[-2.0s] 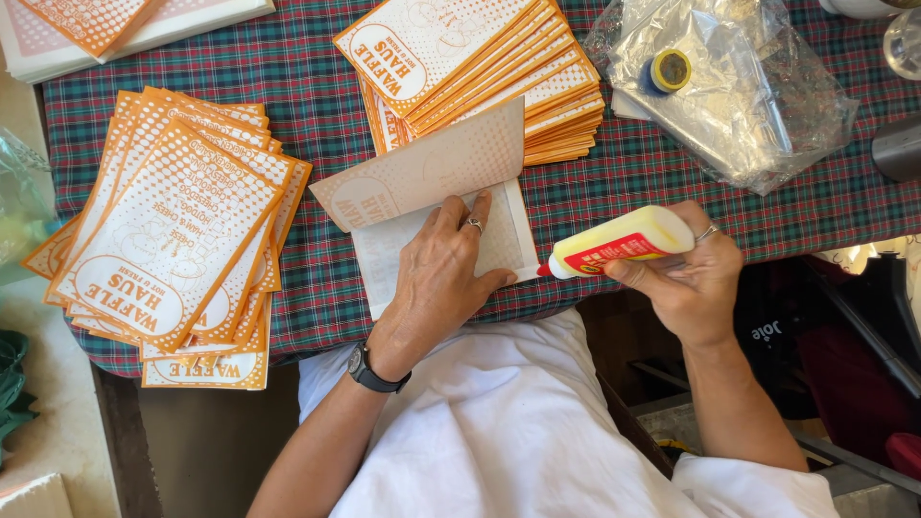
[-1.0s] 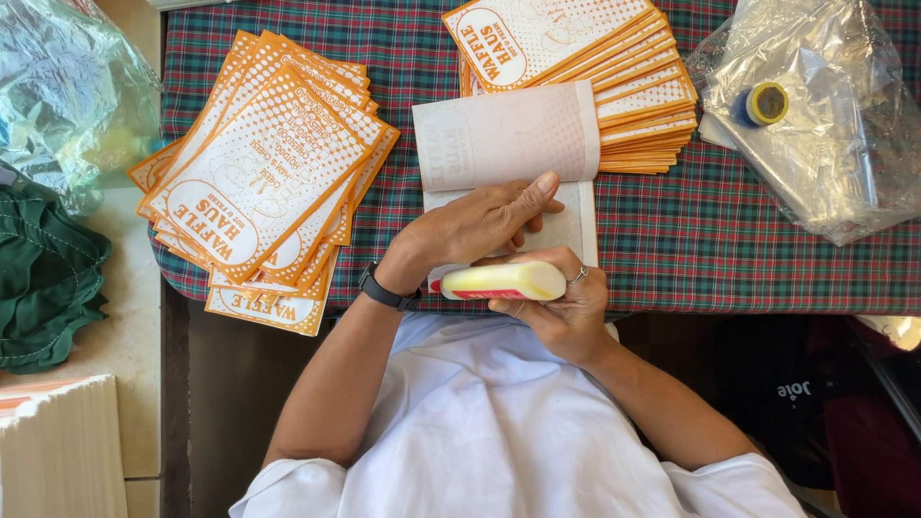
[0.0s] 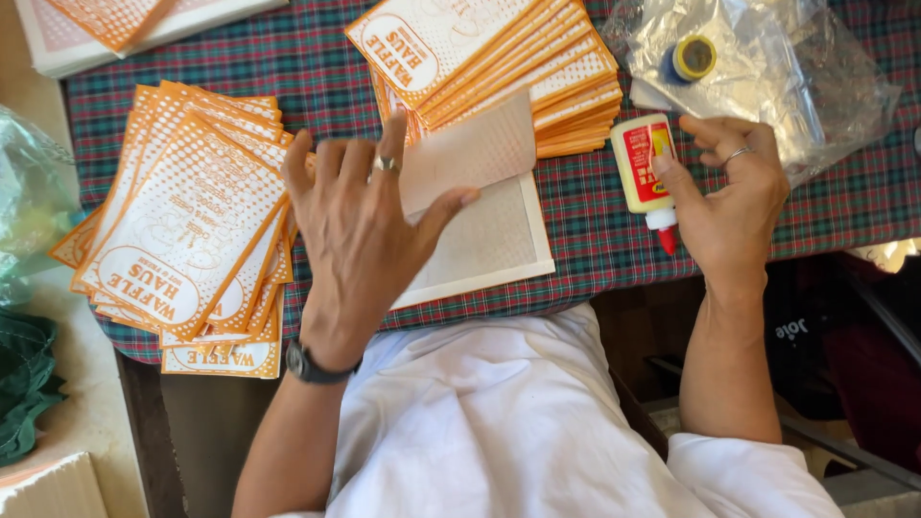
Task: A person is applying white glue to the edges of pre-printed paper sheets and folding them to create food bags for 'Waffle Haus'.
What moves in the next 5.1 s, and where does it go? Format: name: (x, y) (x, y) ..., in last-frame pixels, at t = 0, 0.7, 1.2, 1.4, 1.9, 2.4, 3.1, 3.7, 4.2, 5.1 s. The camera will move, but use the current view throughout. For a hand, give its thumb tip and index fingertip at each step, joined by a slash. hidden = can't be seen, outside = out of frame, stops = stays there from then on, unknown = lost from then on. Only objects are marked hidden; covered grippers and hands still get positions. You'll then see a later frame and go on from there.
orange and white Waffle Haus paper bag: (463, 204) (455, 234) (454, 233) (453, 235) (454, 233) (456, 234) (452, 238) (450, 240) (451, 244) (174, 220)
orange and white Waffle Haus paper bag: (436, 37) (436, 37) (436, 37) (436, 37) (436, 37) (436, 37) (436, 37) (436, 37) (436, 37) (476, 239)
left hand: (480, 190)/(401, 116) (421, 297)/(425, 287) (413, 289)/(420, 275) (403, 283)/(415, 271) (410, 289)/(415, 268) (402, 284)/(411, 268) (374, 275)/(404, 267) (380, 227)/(376, 192) (515, 313)/(477, 222) (313, 233)/(232, 204)
right hand: (658, 157)/(689, 117) (546, 264)/(531, 270) (543, 265)/(531, 265) (539, 265)/(528, 265) (539, 266)/(525, 264) (545, 257)/(533, 254) (552, 270)/(518, 194) (547, 270)/(509, 194) (551, 193)/(533, 165) (532, 276)/(513, 259)

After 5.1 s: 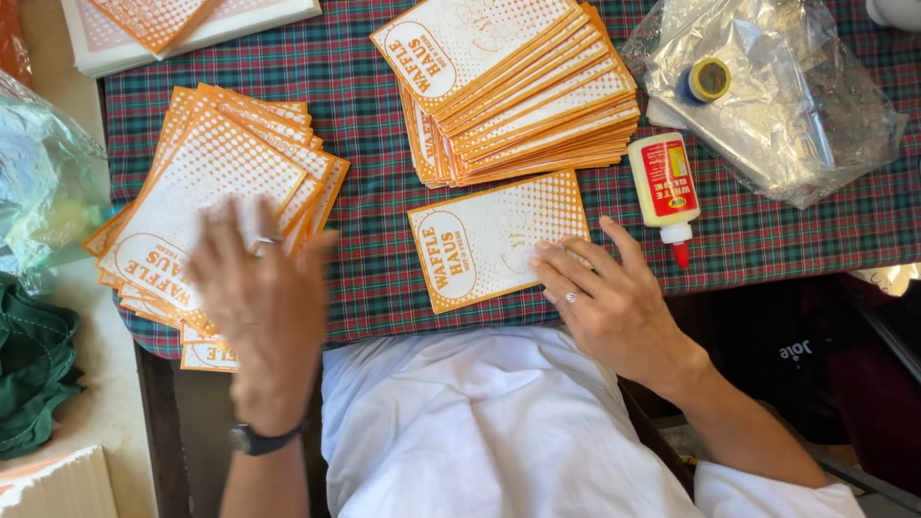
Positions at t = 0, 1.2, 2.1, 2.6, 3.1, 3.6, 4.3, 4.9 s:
white glue bottle with red cap: (663, 187) (666, 183) (670, 196) (661, 187) (716, 244) (657, 256) (510, 294) (690, 205)
left hand: (337, 230)/(261, 199) (550, 234)/(539, 202) (563, 260)/(528, 187) (574, 288)/(531, 180) (565, 268)/(536, 192) (533, 258)/(510, 239) (512, 216)/(507, 238) (505, 338)/(501, 330)
right hand: (550, 280)/(531, 263) (666, 188)/(696, 134) (652, 215)/(690, 190) (645, 206)/(677, 181) (698, 263)/(734, 233) (635, 279)/(672, 257) (509, 314)/(525, 271) (693, 203)/(719, 170)

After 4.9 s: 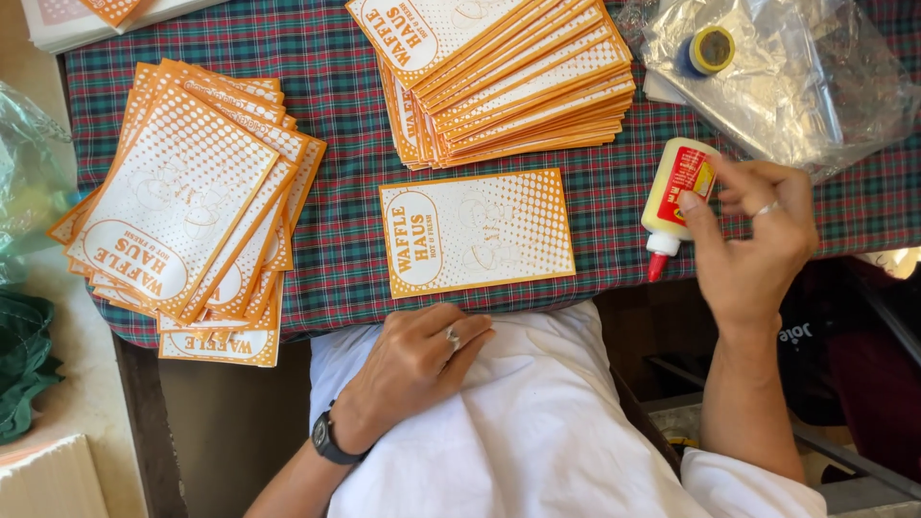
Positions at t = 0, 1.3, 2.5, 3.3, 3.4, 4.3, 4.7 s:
white glue bottle with red cap: (681, 196) (670, 213) (670, 213) (670, 213) (670, 213) (720, 190) (678, 186)
orange and white Waffle Haus paper bag: (478, 233) (477, 230) (470, 233) (353, 238) (212, 203) (191, 213) (191, 213)
orange and white Waffle Haus paper bag: (433, 29) (433, 29) (433, 29) (471, 33) (488, 62) (491, 214) (489, 214)
left hand: (489, 332)/(485, 324) (402, 279)/(430, 240) (382, 229)/(373, 185) (271, 263)/(267, 299) (151, 208)/(126, 200) (477, 229)/(484, 235) (507, 244)/(535, 237)
right hand: (689, 190)/(717, 155) (561, 260)/(546, 257) (563, 271)/(544, 181) (541, 47)/(504, 22) (563, 97)/(528, 103) (721, 191)/(742, 175) (657, 201)/(709, 177)

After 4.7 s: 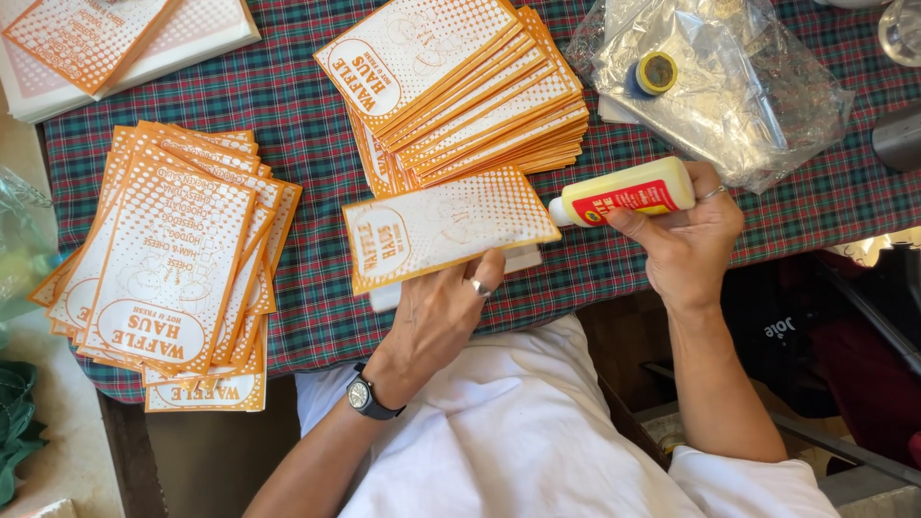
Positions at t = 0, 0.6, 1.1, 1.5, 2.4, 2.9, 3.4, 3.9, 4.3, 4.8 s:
white glue bottle with red cap: (623, 194) (608, 215) (594, 189) (613, 252) (517, 289) (460, 301) (622, 206) stops
orange and white Waffle Haus paper bag: (452, 235) (445, 256) (442, 249) (443, 251) (437, 251) (424, 246) (415, 253) (422, 252) stops
left hand: (473, 261)/(497, 252) (490, 265)/(491, 208) (510, 293)/(484, 228) (512, 315)/(484, 221) (448, 250)/(447, 255) (438, 250)/(447, 257) (414, 354)/(412, 353) (376, 307)/(388, 299) stops
right hand: (613, 209)/(657, 183) (599, 232)/(636, 202) (588, 200)/(624, 178) (609, 271)/(637, 239) (520, 308)/(541, 272) (462, 327)/(480, 276) (629, 197)/(670, 144) (496, 291)/(488, 298) (496, 294)/(490, 300) (505, 286)/(498, 233)

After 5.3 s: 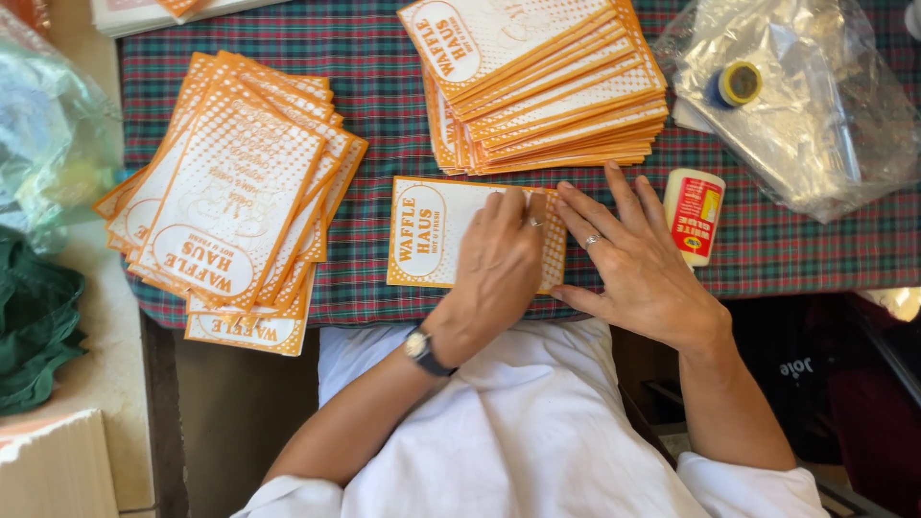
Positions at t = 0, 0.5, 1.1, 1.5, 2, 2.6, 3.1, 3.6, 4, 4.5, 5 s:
white glue bottle with red cap: (692, 219) (692, 219) (692, 219) (692, 219) (692, 219) (687, 214) (705, 213) (673, 199) (671, 215) (664, 199) (698, 268)
orange and white Waffle Haus paper bag: (476, 236) (474, 230) (483, 245) (369, 218) (212, 206) stops
orange and white Waffle Haus paper bag: (492, 32) (492, 32) (492, 32) (500, 8) (511, 184) (504, 215) (508, 223) (503, 227) stops
left hand: (528, 231)/(537, 213) (417, 208)/(404, 168) (469, 305)/(514, 254) (300, 231)/(271, 265) (427, 220)/(433, 213) (508, 274)/(503, 246) (511, 211)/(496, 181) (512, 250)/(525, 250) (548, 259)/(544, 216) (548, 293)/(542, 214) (554, 277)/(535, 226)
right hand: (553, 291)/(555, 201) (557, 286)/(556, 188) (625, 91)/(566, 28) (600, 37)/outside (583, 226)/(551, 219) (674, 218)/(750, 156) (706, 230)/(758, 198) (666, 212)/(714, 190) (660, 224)/(703, 202) (656, 211)/(701, 187) (691, 283)/(737, 255)

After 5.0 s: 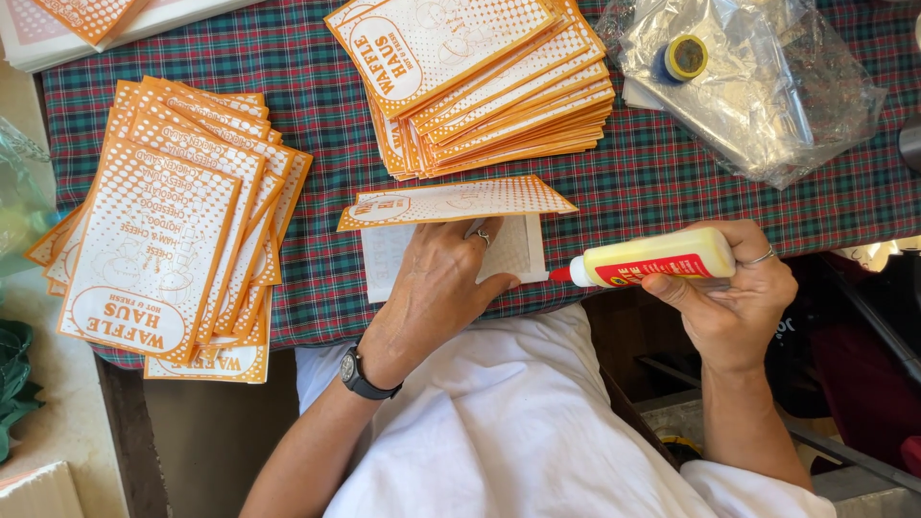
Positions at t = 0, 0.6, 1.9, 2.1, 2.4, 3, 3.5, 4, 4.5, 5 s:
white glue bottle with red cap: (652, 259) (559, 274) (648, 201) stops
orange and white Waffle Haus paper bag: (453, 232) (450, 233) (452, 239) (454, 238) (454, 237) (455, 235) (456, 236) (445, 235) (445, 238) (446, 273)
left hand: (515, 281)/(491, 232) (475, 247)/(489, 222) (412, 302)/(415, 294) (397, 281)/(409, 281) (395, 282)/(409, 278) (401, 290)/(414, 283) (412, 303)/(412, 290) (483, 223)/(487, 187) (352, 223)/(350, 191) (416, 328)/(450, 287)
right hand: (647, 274)/(689, 242) (562, 289)/(592, 256) (663, 186)/(651, 203) (537, 275)/(522, 286) (532, 281)/(523, 288) (530, 277)/(524, 284) (532, 282)/(530, 194) (524, 280)/(515, 191) (535, 262)/(526, 194) (526, 54)/(473, 23)

